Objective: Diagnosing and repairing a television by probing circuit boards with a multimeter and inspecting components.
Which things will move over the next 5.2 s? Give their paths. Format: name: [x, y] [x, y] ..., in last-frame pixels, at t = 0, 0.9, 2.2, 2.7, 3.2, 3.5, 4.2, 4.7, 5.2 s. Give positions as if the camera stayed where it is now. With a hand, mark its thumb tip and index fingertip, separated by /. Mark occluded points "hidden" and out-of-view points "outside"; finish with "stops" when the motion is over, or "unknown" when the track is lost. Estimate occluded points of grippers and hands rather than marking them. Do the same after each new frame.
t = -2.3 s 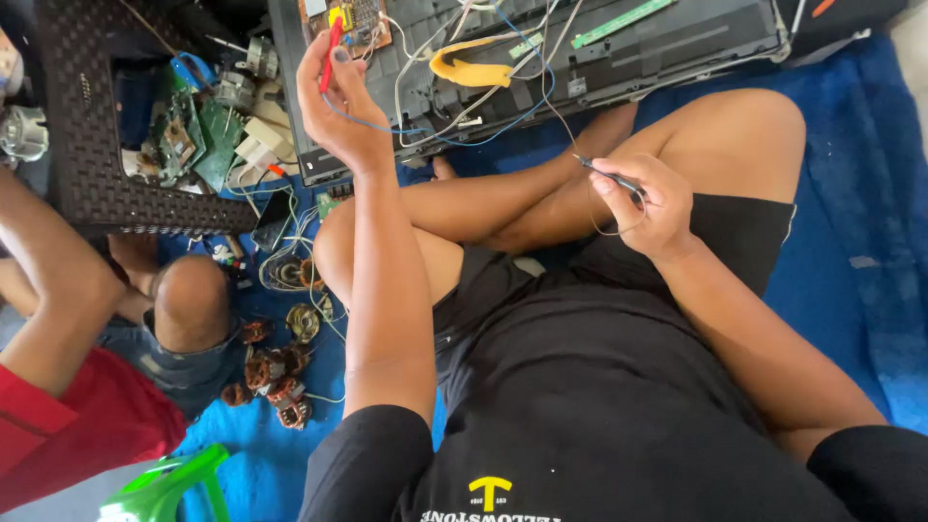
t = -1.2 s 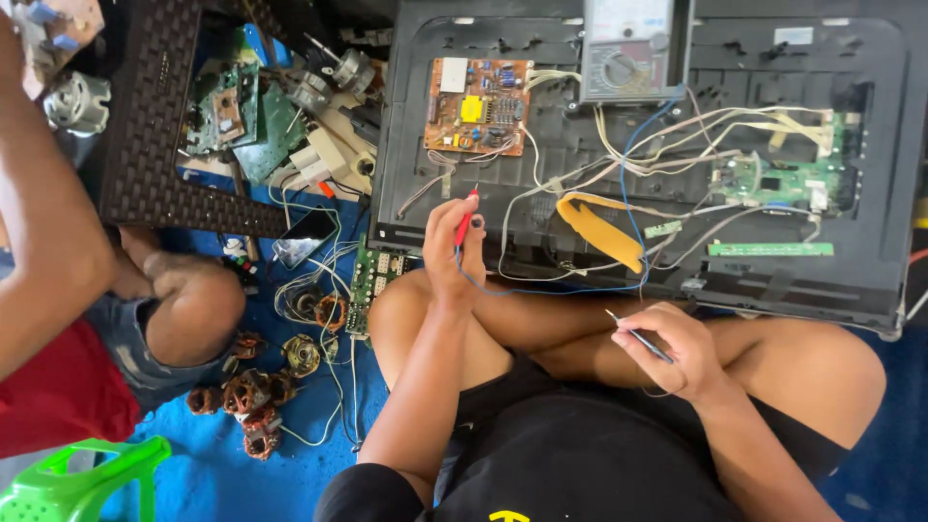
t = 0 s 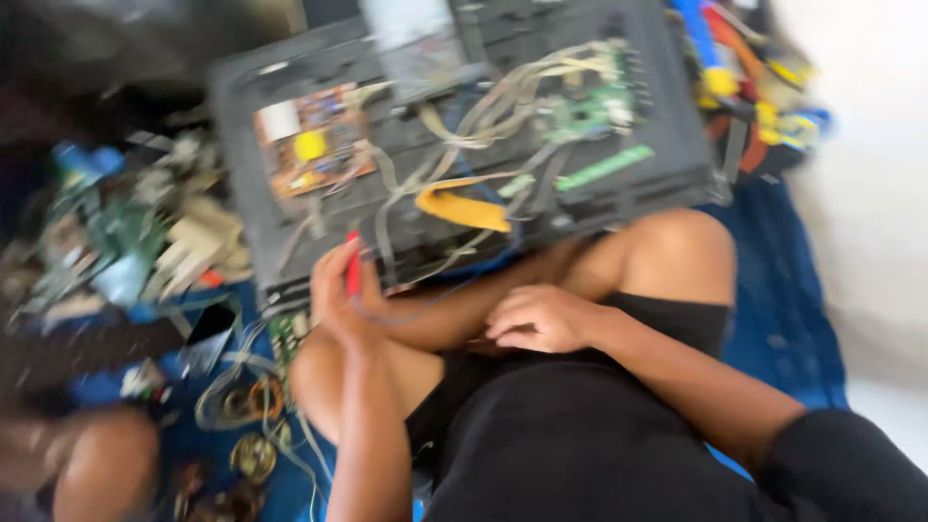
red multimeter probe: [354, 264] [429, 275] stops
black power cord with plug: hidden hidden [357, 501] [371, 503] outside [145, 508] [452, 301] [465, 317] [491, 319]
left hand: [363, 256]/[355, 244] [347, 308]/[338, 299] [397, 441]/[353, 435] [380, 514]/[366, 491] outside [141, 516]/[152, 439] [465, 312]/[453, 286] [474, 331]/[464, 302] [490, 330]/[484, 307]
right hand: [490, 341]/[487, 338] [721, 297]/[734, 285] unknown

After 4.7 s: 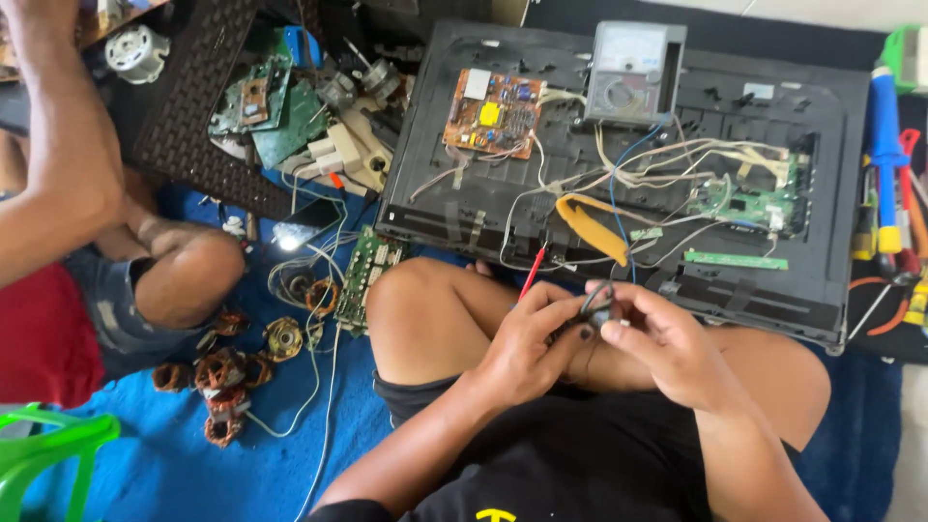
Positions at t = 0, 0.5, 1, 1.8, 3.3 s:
black power cord with plug: [592, 312] [605, 328] [614, 325] [629, 343] [620, 325]
left hand: [586, 330]/[592, 300] [593, 340]/[596, 317] [583, 339]/[589, 340] [592, 333]/[596, 342] [583, 323]/[590, 321]
right hand: [602, 327]/[598, 287] [604, 349]/[615, 324] [628, 333]/[637, 313] [623, 365]/[638, 350] [619, 339]/[629, 291]

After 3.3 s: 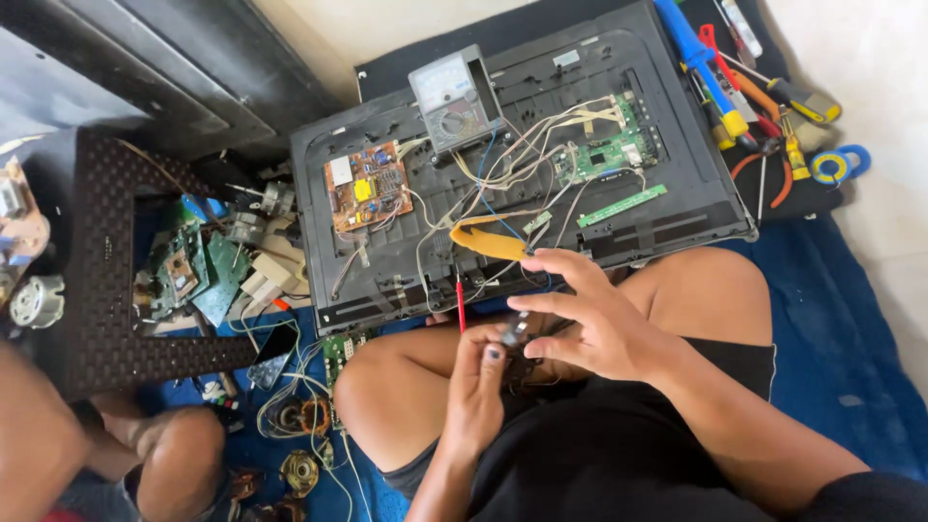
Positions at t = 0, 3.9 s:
black power cord with plug: [515, 339] [451, 404]
left hand: [495, 347]/[504, 341] [298, 521]/[317, 516]
right hand: [529, 348]/[514, 303] [746, 252]/[749, 255]

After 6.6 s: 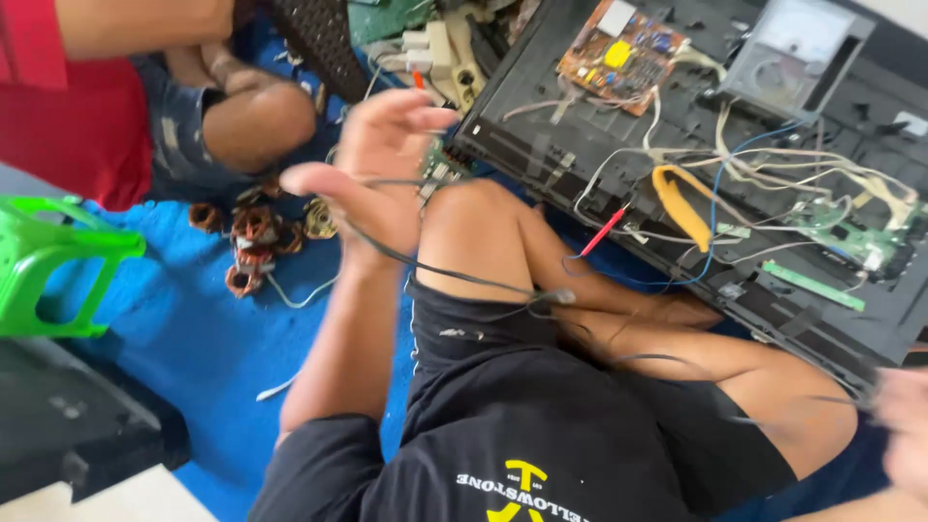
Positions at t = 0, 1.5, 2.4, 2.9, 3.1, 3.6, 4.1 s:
black power cord with plug: [580, 334] [621, 297] [658, 283] [659, 287] stops
left hand: [298, 190]/[416, 101] [540, 83]/[549, 71] [578, 84]/[575, 82] [576, 80]/[570, 91] stops

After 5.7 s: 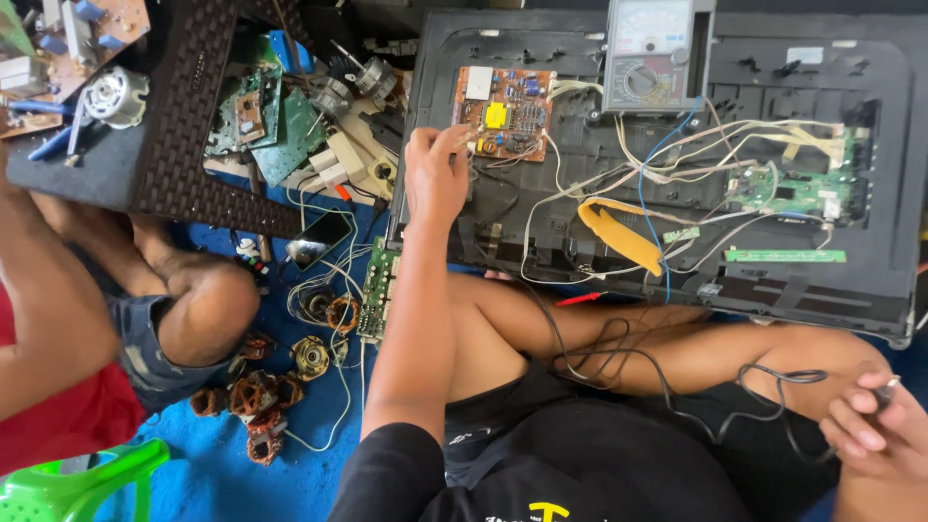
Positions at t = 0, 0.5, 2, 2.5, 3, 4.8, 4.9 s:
black power cord with plug: [645, 357] [618, 367] hidden [243, 287] [312, 236] [357, 195] [364, 191]
left hand: [457, 152]/[469, 132] [668, 397]/[667, 355] unknown
right hand: [886, 415]/[865, 382] [649, 352]/[650, 303] [776, 301]/[770, 297] [856, 309]/[855, 298] [883, 314]/[894, 305] unknown

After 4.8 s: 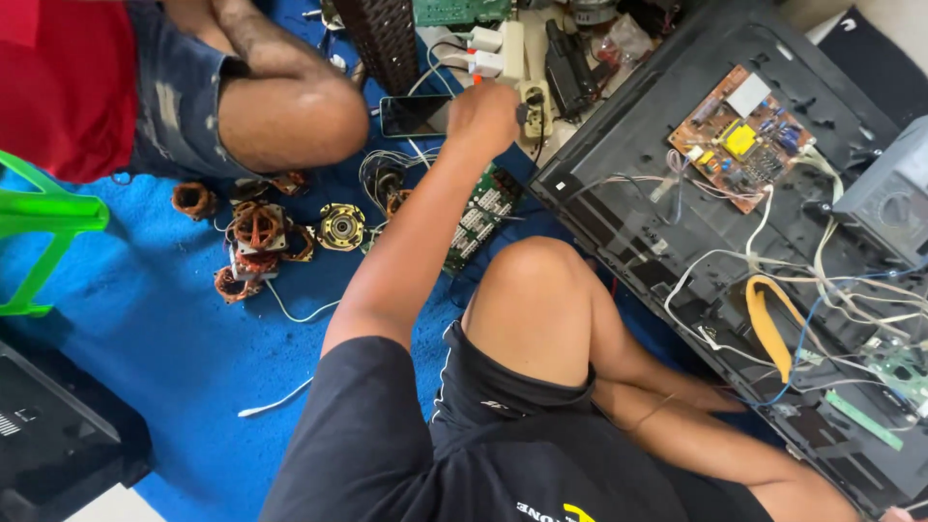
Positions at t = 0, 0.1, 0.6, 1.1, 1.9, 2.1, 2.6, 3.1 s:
black power cord with plug: [522, 116] [526, 115] [546, 99] [527, 121] [571, 101] [589, 82] [571, 90] [575, 101]
left hand: [502, 118]/[503, 124] [514, 116]/[511, 124] [562, 86]/[547, 94] [530, 101]/[526, 90] [596, 115]/[566, 111] [595, 114]/[572, 122] [585, 109]/[562, 100] [590, 120]/[566, 110]

